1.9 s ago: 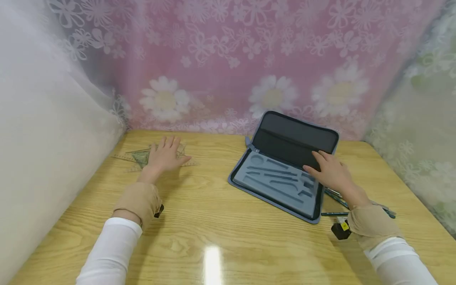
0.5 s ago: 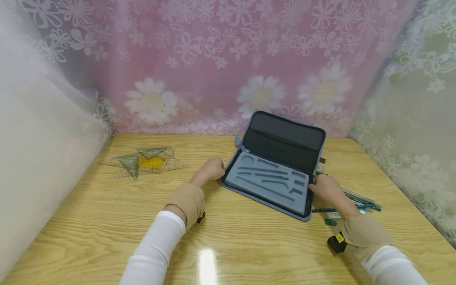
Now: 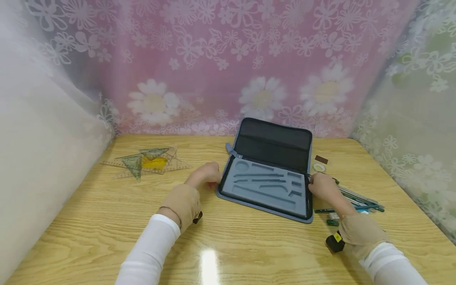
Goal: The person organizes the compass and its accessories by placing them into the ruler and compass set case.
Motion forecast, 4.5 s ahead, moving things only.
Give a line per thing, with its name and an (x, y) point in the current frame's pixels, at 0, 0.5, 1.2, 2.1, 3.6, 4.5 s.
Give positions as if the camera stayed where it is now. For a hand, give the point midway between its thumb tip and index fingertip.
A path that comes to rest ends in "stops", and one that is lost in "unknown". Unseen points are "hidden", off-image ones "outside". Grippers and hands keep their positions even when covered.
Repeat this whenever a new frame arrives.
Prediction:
blue-grey zippered compass set case: (268, 171) (253, 170) (240, 172) (237, 177) stops
dark green pencil: (332, 211) (332, 211) hidden hidden hidden (263, 198)
left hand: (222, 180) (211, 180) (198, 182) (197, 185) (196, 191) (196, 189)
right hand: (316, 186) (300, 182) (289, 180) (285, 183) unknown

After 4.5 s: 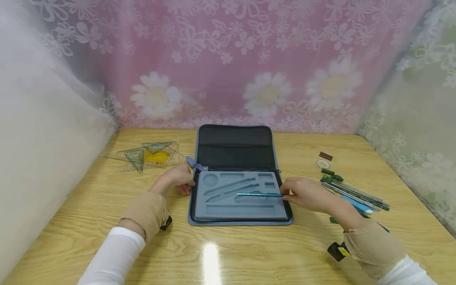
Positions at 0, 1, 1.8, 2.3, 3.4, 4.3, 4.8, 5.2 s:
dark green pencil: (265, 195) (236, 212) (237, 214) stops
dark green pencil: (355, 209) (355, 209) (355, 209) (355, 209) (342, 201) (331, 195) (267, 197) (246, 208)
right hand: (288, 198) (255, 212) (257, 212) (272, 207) (349, 205) (335, 201) (277, 199) (255, 207)

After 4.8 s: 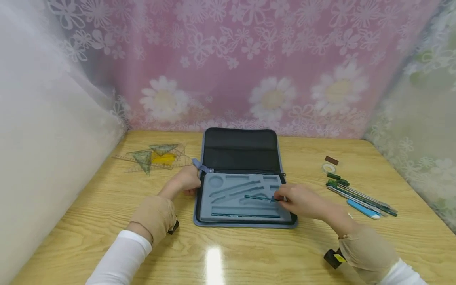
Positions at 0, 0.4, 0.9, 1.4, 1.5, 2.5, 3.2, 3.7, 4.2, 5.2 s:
dark green pencil: (272, 199) (251, 210) (245, 212) (239, 213) (239, 213) (247, 213) stops
pair of dark green pencils: (366, 201) (366, 201) (366, 201) (366, 201) (366, 201) (366, 201) hidden hidden hidden (278, 193)
left hand: (201, 185) (201, 185) (217, 197) (221, 211) (221, 211) (219, 210) (223, 211) stops
right hand: (282, 202) (260, 210) (255, 213) (249, 213) (249, 213) (277, 213) (322, 194) unknown

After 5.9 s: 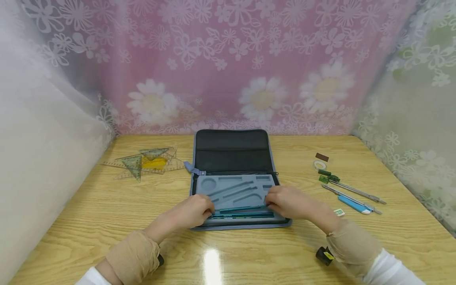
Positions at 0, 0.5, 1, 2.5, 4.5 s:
right hand: (272, 206) (267, 209) (259, 212) (271, 210) unknown

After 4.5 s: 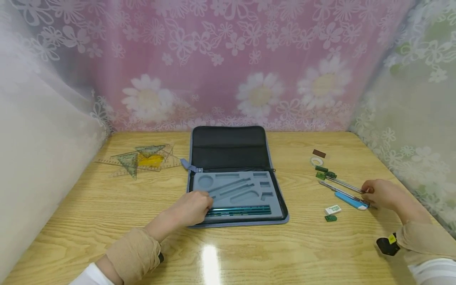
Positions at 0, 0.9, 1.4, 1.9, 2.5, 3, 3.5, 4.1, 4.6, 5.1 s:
silver metal compass: hidden (348, 188) (343, 177) (300, 165) (258, 177) (241, 187) (232, 192) stops

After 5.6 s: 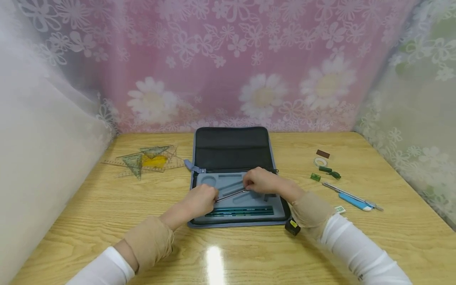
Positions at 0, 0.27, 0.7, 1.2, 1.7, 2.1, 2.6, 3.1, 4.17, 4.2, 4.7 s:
silver metal compass: (351, 196) (351, 196) (351, 196) (350, 195) (350, 196) (351, 197) (349, 195) hidden (230, 185) (230, 185) (228, 189)
right hand: (250, 189) (258, 188) (332, 181) (367, 201) (368, 205) stops

